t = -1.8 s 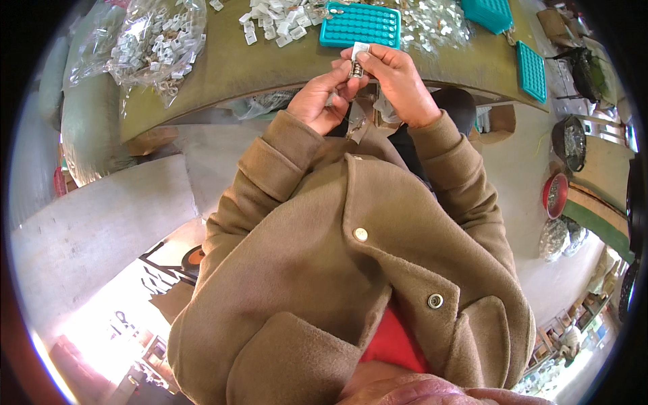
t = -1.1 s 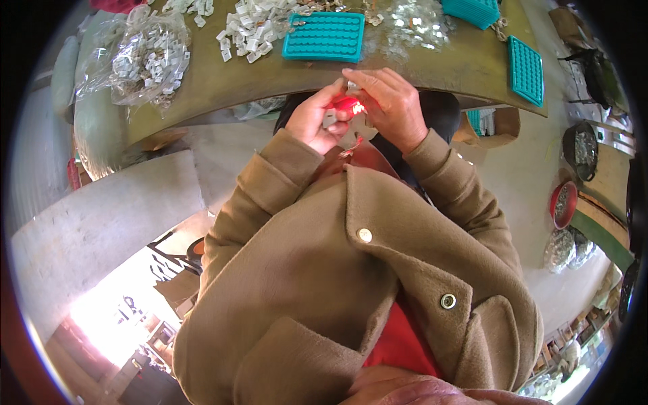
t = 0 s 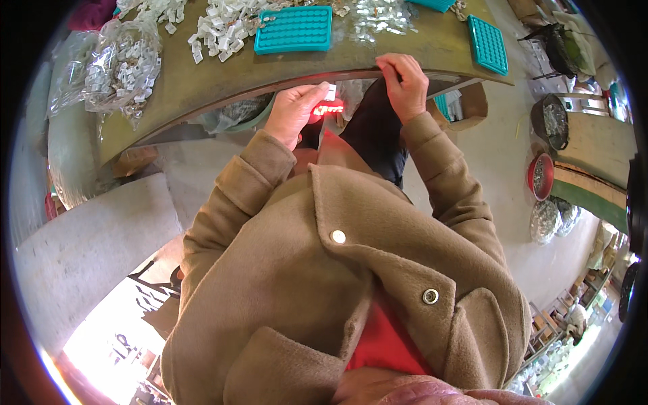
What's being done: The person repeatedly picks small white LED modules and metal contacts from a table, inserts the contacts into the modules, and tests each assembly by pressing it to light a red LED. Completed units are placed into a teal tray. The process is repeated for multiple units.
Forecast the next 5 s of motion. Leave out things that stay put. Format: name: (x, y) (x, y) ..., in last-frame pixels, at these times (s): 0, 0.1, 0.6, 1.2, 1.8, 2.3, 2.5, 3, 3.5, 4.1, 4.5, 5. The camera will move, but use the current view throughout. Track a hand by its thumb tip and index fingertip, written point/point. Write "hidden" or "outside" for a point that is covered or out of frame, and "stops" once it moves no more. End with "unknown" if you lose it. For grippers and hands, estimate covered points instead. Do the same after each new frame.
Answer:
white LED module with key clasp: (329, 93) (332, 85) (324, 71) (297, 85) (279, 86) (109, 42) hidden hidden hidden hidden hidden hidden
small circuit board with key clasp: hidden hidden hidden hidden hidden hidden hidden hidden hidden (251, 26) (241, 26) (221, 24)
left hand: (323, 82)/(333, 89) (325, 75)/(338, 86) (311, 65)/(329, 73) (285, 77)/(297, 86) (276, 81)/(285, 86) (113, 44)/(127, 41) (114, 44)/(115, 41) (205, 53)/(216, 49) (204, 49)/(211, 36) (245, 33)/(247, 27) (238, 31)/(242, 26) (217, 32)/(211, 25)
right hand: (378, 64)/(378, 57) (371, 61)/(369, 58) (335, 69)/(332, 66) (308, 80)/(308, 78) (292, 85)/(289, 82) (274, 11)/(276, 12) (247, 11)/(250, 12) (246, 20)/(246, 17) outside (251, 9)/(247, 9) (236, 12)/(233, 12) (224, 15)/(221, 14)

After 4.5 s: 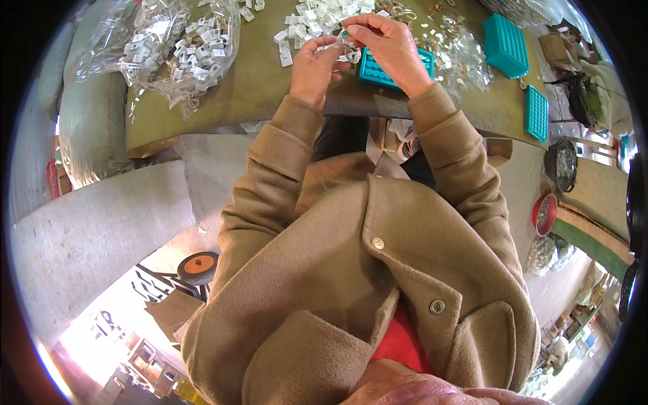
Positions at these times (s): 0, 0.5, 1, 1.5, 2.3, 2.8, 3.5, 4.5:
small circuit board with key clasp: (345, 43) (329, 35) (351, 72) (351, 93) (377, 89) (370, 95) (365, 101) (375, 108)
white hinged plastic module case: hidden hidden hidden hidden hidden hidden (336, 57) (368, 69)
left hand: (340, 47)/(338, 41) (323, 43)/(313, 31) (345, 59)/(346, 64) (351, 76)/(342, 87) (372, 92)/(371, 91) (325, 67)/(322, 65) (325, 68)/(328, 58) (364, 82)/(363, 69)
right hand: (351, 28)/(343, 25) (340, 28)/(332, 23) (363, 53)/(359, 46) (373, 83)/(365, 72) (385, 84)/(384, 83) (375, 88)/(377, 89) (365, 73)/(364, 75) (372, 85)/(367, 83)

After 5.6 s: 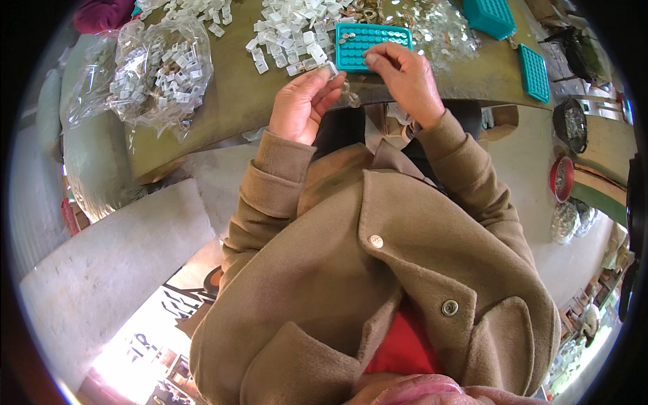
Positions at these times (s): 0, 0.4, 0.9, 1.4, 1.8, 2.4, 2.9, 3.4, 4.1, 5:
small circuit board with key clasp: (348, 93) (354, 95) (352, 94) (349, 90) (350, 90) (344, 98) (346, 100) (352, 103) (351, 78) (382, 111)
white hinged plastic module case: (327, 66) (332, 71) (326, 66) (326, 62) (330, 57) (333, 59) (331, 65) (337, 59) (359, 66) (359, 88)
left hand: (319, 70)/(329, 68) (333, 81)/(338, 79) (326, 77)/(332, 73) (324, 70)/(329, 67) (328, 67)/(331, 62) (332, 70)/(335, 65) (325, 70)/(332, 70) (337, 72)/(344, 67) (349, 83)/(353, 70) (343, 82)/(355, 83)
right hand: (368, 58)/(367, 56) (351, 34)/(350, 28) (357, 35)/(356, 30) (348, 45)/(348, 40) (346, 61)/(348, 51) (346, 70)/(341, 65) (349, 38)/(343, 31) (350, 63)/(346, 54) (359, 72)/(361, 56) (367, 91)/(349, 74)

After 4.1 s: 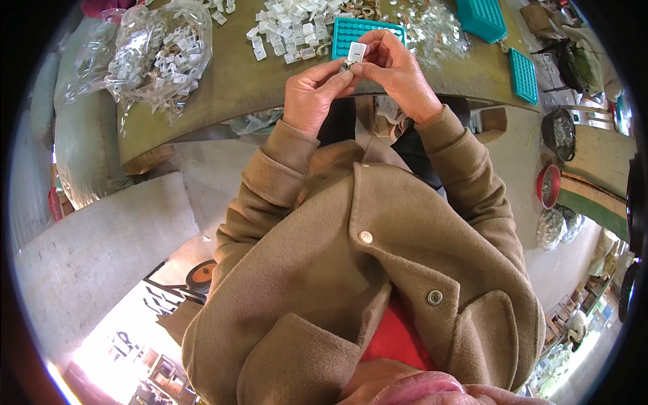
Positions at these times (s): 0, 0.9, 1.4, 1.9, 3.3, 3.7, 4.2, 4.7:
small circuit board with key clasp: (346, 67) (375, 100) (388, 118) (375, 126) (380, 124) (377, 123) stops
white hinged plastic module case: (354, 56) (353, 77) (381, 95) (395, 95) (397, 91) (394, 94) (388, 93) (385, 93)
left hand: (345, 71)/(348, 60) (339, 71)/(349, 73) (375, 90)/(377, 101) (393, 96)/(401, 100) (387, 83)/(397, 99) (388, 87)/(393, 98) (384, 89)/(388, 99) (379, 87)/(384, 99)
right hand: (354, 61)/(357, 47) (361, 79)/(345, 63) (384, 106)/(383, 88) (433, 85)/(440, 71) (411, 93)/(412, 89) (407, 95)/(409, 91) (400, 94)/(399, 89) (397, 92)/(396, 90)

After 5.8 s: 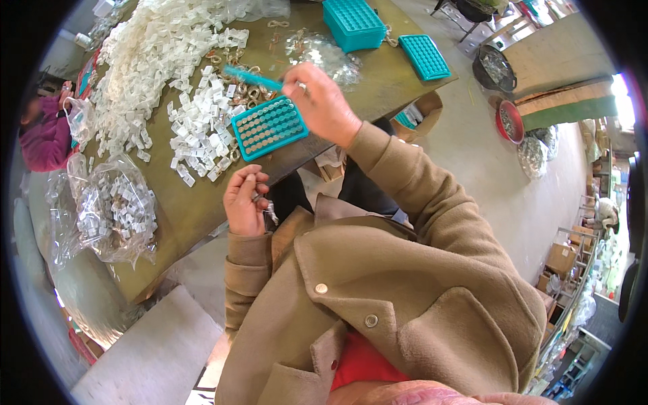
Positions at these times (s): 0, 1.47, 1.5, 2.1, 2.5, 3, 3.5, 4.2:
teal plastic tray, nearly empty: (258, 79) (422, 55) (421, 55) (419, 57) (416, 62) stops
small circuit board with key clasp: hidden hidden hidden hidden (278, 139) (222, 168) (237, 182) (249, 172)
left hand: (250, 173)/(255, 168) (202, 165)/(199, 165) (201, 164)/(198, 164) (199, 161)/(200, 159) (199, 163)/(197, 160) (215, 167)/(214, 160) (211, 170)/(219, 161) (250, 177)/(250, 175)
right hand: (289, 90)/(292, 86) (411, 60)/(416, 55) (411, 60)/(416, 54) (397, 56)/(396, 43) (254, 142)/(239, 134) (229, 175)/(222, 167) (234, 177)/(230, 170) (251, 168)/(251, 167)

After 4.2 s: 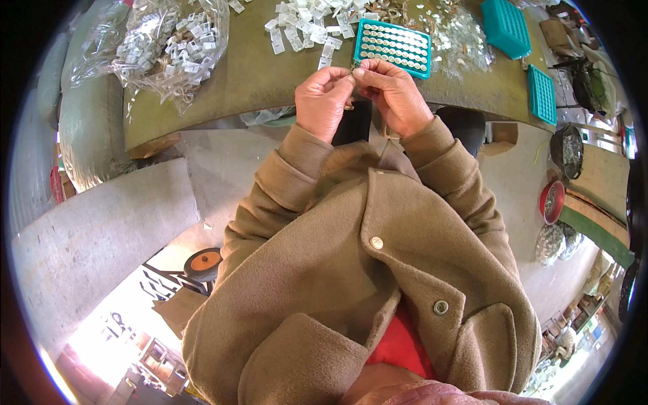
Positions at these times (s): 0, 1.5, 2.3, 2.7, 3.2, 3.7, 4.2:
small circuit board with key clasp: (354, 73) (369, 96) stops
white hinged plastic module case: (327, 57) (341, 70) (361, 57) (366, 57) (349, 62) (344, 61) (348, 64)
left hand: (352, 78)/(353, 76) (338, 65)/(342, 65) (356, 69)/(358, 59) (357, 73)/(357, 61) (351, 69)/(351, 66) (344, 65)/(347, 62) (336, 66)/(349, 63)
right hand: (359, 70)/(360, 69) (364, 78)/(365, 72) (378, 72)/(377, 72) (370, 73)/(368, 72) (363, 77)/(362, 61) (367, 78)/(365, 62) (366, 77)/(370, 64)

